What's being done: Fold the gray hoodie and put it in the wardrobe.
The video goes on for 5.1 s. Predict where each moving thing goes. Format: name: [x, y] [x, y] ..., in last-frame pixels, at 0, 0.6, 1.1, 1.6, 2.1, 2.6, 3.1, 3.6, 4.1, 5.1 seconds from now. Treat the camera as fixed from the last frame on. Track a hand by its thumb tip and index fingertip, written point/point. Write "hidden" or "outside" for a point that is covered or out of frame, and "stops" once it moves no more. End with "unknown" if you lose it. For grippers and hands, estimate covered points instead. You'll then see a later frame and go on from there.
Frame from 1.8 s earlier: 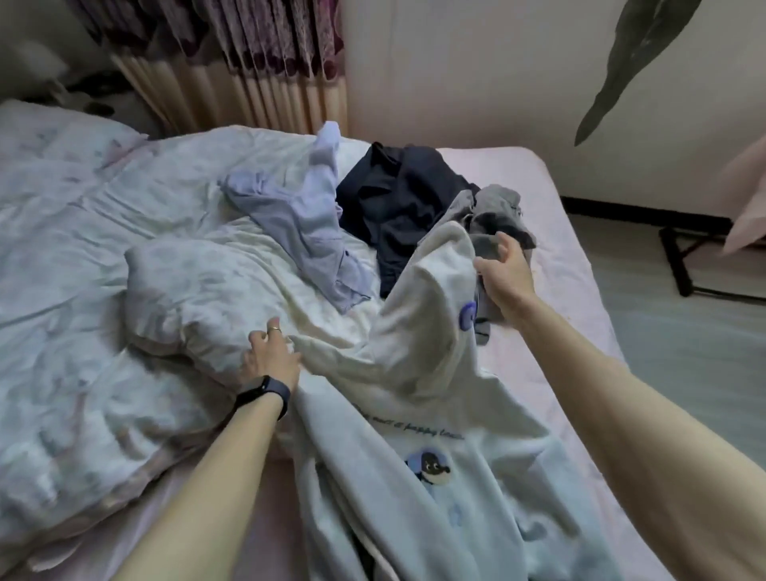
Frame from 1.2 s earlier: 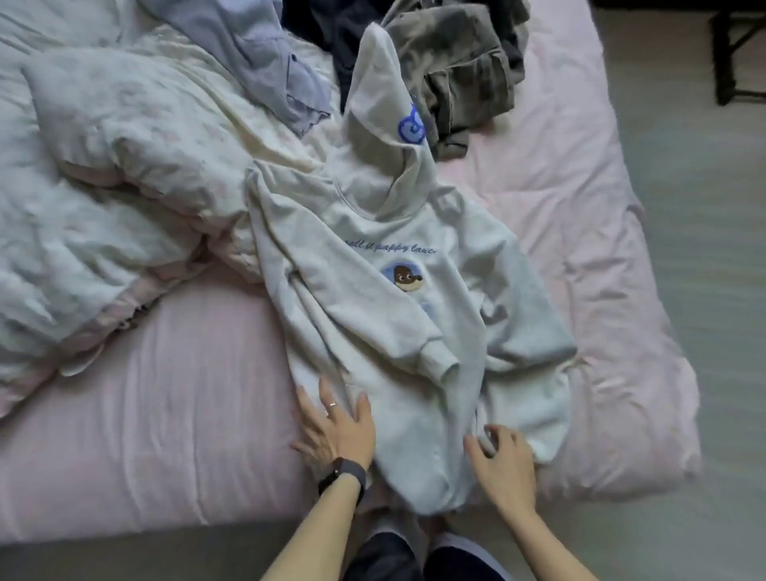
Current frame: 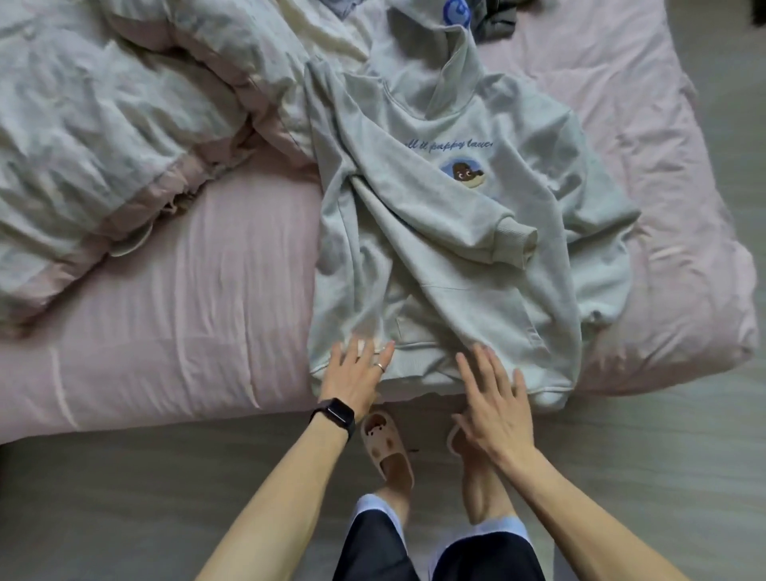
light gray hoodie: [461, 228] [443, 233] [449, 232] [438, 192] [407, 200] [407, 195] [418, 219] [422, 182] [530, 114] [597, 38]
left hand: [371, 381]/[383, 340] [337, 394]/[347, 356] [350, 262]/[349, 224] [289, 196]/[295, 178] [268, 156]/[275, 114] [292, 110]/[302, 84] [328, 205]/[332, 156] [569, 190]/[583, 158] [610, 165]/[632, 143] outside
right hand: [468, 419]/[471, 363] [449, 408]/[450, 372] [437, 245]/[463, 209] [485, 135]/[480, 146] [422, 191]/[436, 163] [444, 165]/[463, 138] [426, 202]/[446, 188] [579, 281]/[594, 297] outside outside

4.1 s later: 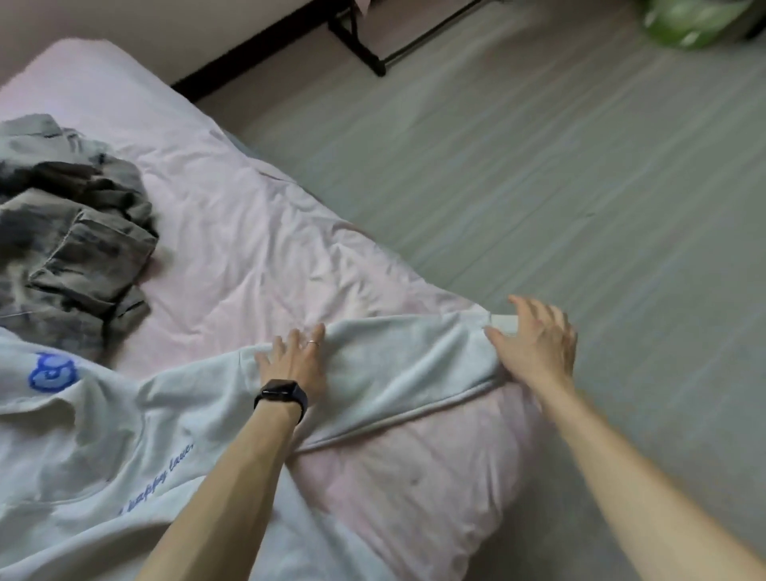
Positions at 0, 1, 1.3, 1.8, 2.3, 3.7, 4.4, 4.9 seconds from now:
light gray hoodie: [168, 455] [80, 491] outside outside [118, 562] outside outside outside
left hand: [313, 369]/[319, 326] [383, 308]/[376, 317] [100, 481]/[76, 490] outside [46, 519]/[47, 497] outside outside outside
right hand: [488, 330]/[510, 305] [387, 350]/[386, 339] [247, 481]/[249, 402] [176, 540]/[188, 494] [107, 456]/[133, 434] outside/[166, 561] outside outside

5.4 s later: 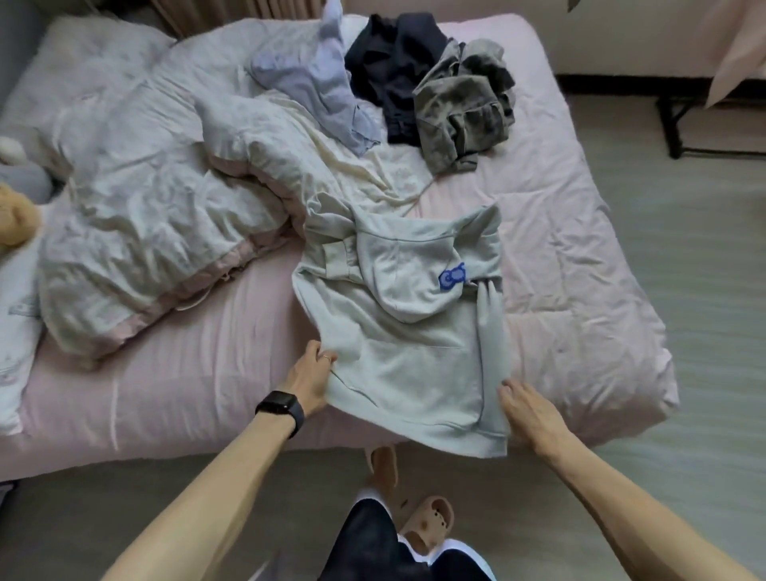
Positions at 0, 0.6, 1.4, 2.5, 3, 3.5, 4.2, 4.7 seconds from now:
light gray hoodie: [407, 321] [410, 318] [401, 254] [403, 249] [402, 259] [396, 253] [374, 228] [343, 246]
left hand: [327, 380]/[332, 356] [346, 383]/[351, 373] [315, 205]/[308, 210] [345, 218]/[350, 192] [365, 227]/[369, 212] [495, 301]/[494, 280] [395, 261]/[404, 249] [297, 289]/[288, 279]
right hand: [502, 420]/[502, 394] [500, 448]/[495, 418] [499, 222]/[505, 223] [466, 214]/[472, 207] [458, 234]/[466, 219] [473, 239]/[480, 208] [413, 191]/[399, 176] [310, 221]/[307, 205]

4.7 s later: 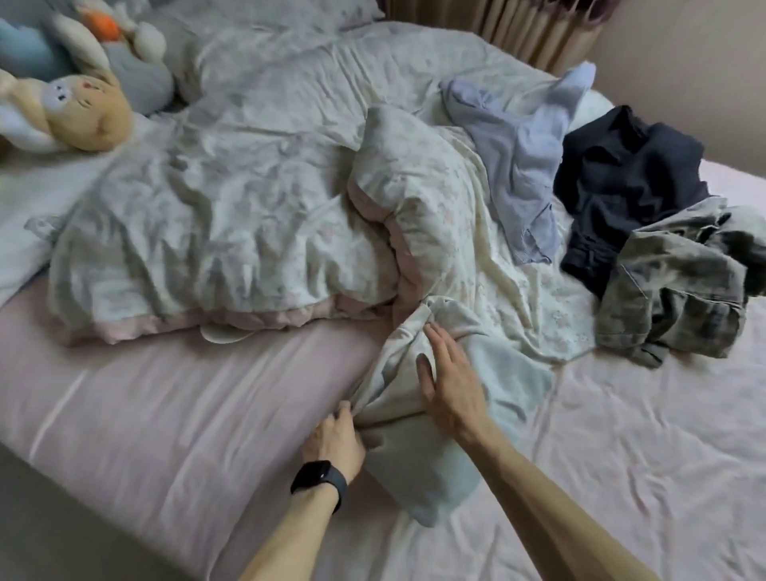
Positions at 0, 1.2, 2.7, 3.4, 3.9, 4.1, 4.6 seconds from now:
light gray hoodie: [445, 413] [455, 417] [442, 387] [441, 390] [446, 383] [454, 395] [289, 384]
left hand: [350, 425]/[347, 394] [434, 446]/[401, 441] [445, 384]/[460, 357] [421, 402]/[410, 350] [405, 417]/[424, 380] [413, 445]/[431, 400] outside/[155, 385]
right hand: [423, 356]/[431, 327] [469, 358]/[466, 313] [455, 402]/[493, 379] [439, 426]/[483, 402] [458, 444]/[462, 407] [474, 459]/[489, 400] [411, 493]/[404, 317]

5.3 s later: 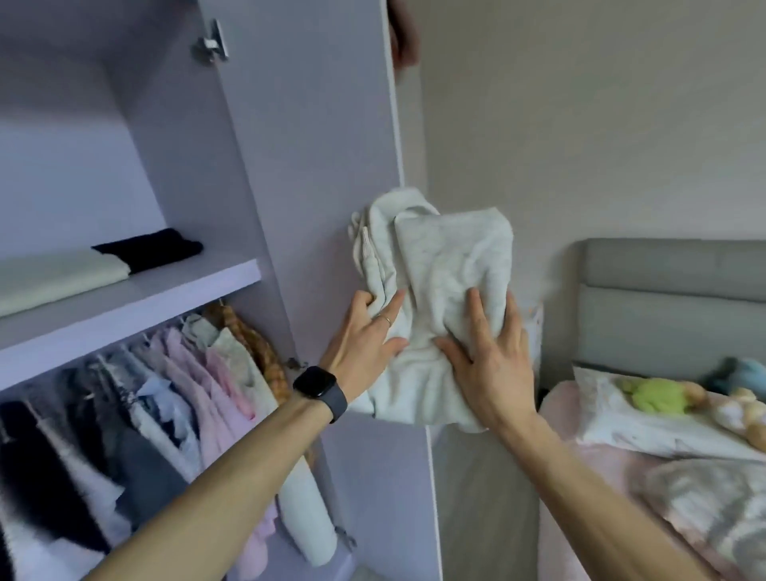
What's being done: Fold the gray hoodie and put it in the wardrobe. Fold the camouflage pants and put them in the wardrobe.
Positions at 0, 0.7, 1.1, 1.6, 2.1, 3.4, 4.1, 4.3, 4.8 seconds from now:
light gray hoodie: [431, 305] [95, 259] [110, 234] [172, 256] [159, 253] hidden hidden hidden hidden
left hand: [404, 336]/[395, 285] [71, 288]/[43, 240] [92, 252]/[75, 217] [149, 256]/[131, 254] [184, 257]/[161, 247] outside unknown
right hand: [438, 338]/[473, 292] [115, 276]/[132, 224] [121, 237]/[132, 198] [176, 238]/[174, 219] [178, 236]/[172, 225] unknown

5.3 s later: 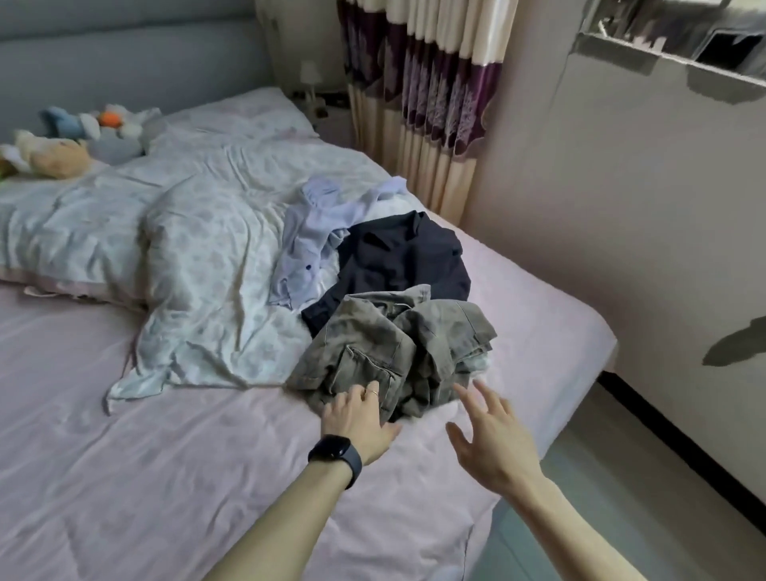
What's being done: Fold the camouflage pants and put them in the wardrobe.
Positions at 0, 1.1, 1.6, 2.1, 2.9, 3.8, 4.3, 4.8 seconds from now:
camouflage cargo pants: [393, 350] [301, 408] [235, 552] outside outside outside hidden hidden
left hand: [401, 421]/[372, 380] [115, 205]/[121, 203] outside [82, 540]/[105, 506] [321, 409]/[281, 389] unknown
right hand: [448, 422]/[454, 381] [245, 309]/[273, 301] [197, 418]/[243, 413] outside outside/[398, 548] outside unknown

